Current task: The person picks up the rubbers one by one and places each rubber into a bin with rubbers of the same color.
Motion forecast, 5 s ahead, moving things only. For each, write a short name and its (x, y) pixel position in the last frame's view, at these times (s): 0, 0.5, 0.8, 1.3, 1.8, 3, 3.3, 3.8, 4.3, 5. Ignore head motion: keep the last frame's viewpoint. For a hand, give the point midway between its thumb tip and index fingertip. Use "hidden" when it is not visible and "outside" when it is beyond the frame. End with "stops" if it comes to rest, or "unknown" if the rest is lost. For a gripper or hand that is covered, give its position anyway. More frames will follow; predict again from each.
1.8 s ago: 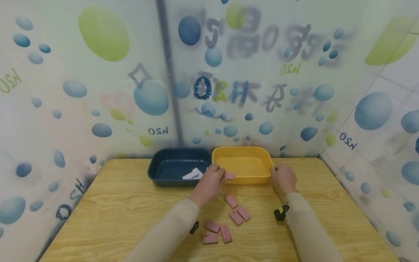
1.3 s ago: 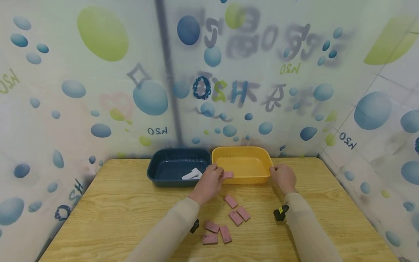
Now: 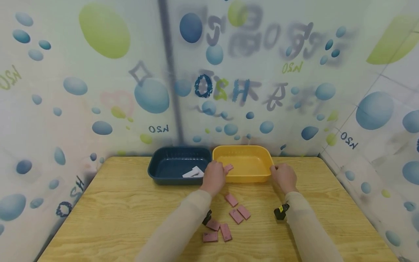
left hand: (222, 171) (222, 172) (221, 172) (224, 174) (230, 187) (226, 199) (225, 198) (225, 197) (227, 197) (229, 194)

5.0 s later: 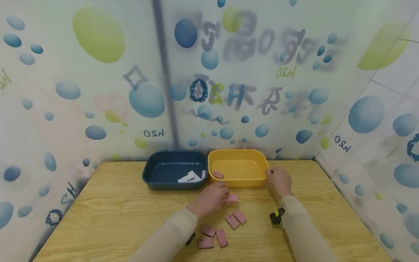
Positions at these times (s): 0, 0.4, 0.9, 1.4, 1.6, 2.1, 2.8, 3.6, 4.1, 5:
pink rectangular rubber: (232, 198) (232, 194) (233, 188) (231, 181) (231, 179) (231, 175) (229, 171) (227, 175) stops
left hand: (225, 198) (225, 196) (225, 190) (224, 184) (224, 182) (224, 178) (223, 175) (224, 172) (222, 172) (223, 176)

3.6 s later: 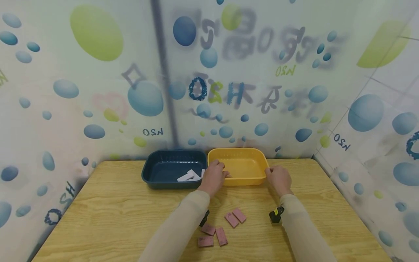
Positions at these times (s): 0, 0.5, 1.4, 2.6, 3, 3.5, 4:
left hand: (223, 171) (222, 171) (222, 175) (209, 199) (205, 207) (202, 219) (201, 225)

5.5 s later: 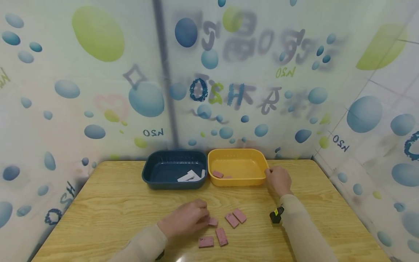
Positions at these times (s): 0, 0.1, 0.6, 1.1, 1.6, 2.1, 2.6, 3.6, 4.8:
pink rectangular rubber: (211, 221) (212, 218) (217, 202) (219, 191) (221, 181) (221, 174) (221, 169) (221, 164) (223, 161)
left hand: (204, 223) (204, 220) (209, 204) (212, 194) (216, 183) (215, 176) (215, 170) stops

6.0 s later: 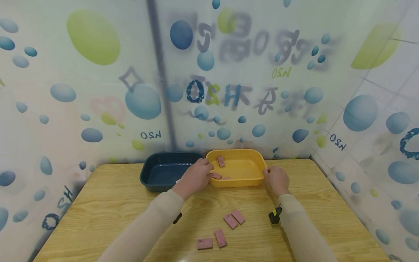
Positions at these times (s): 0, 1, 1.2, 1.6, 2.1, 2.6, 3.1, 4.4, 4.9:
left hand: (209, 174) (203, 198) (203, 202) (204, 210) (202, 223) (203, 236) (203, 246) (198, 244) (201, 239)

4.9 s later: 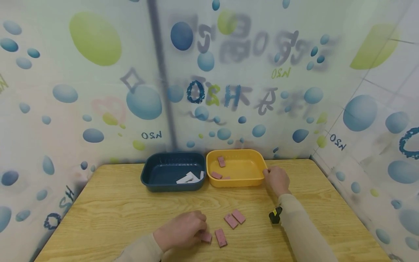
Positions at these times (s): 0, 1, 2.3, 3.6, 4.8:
pink rectangular rubber: (205, 236) (212, 214) (219, 186) (225, 170) (231, 177)
left hand: (201, 238) (205, 217) (216, 185) (220, 173) (228, 169)

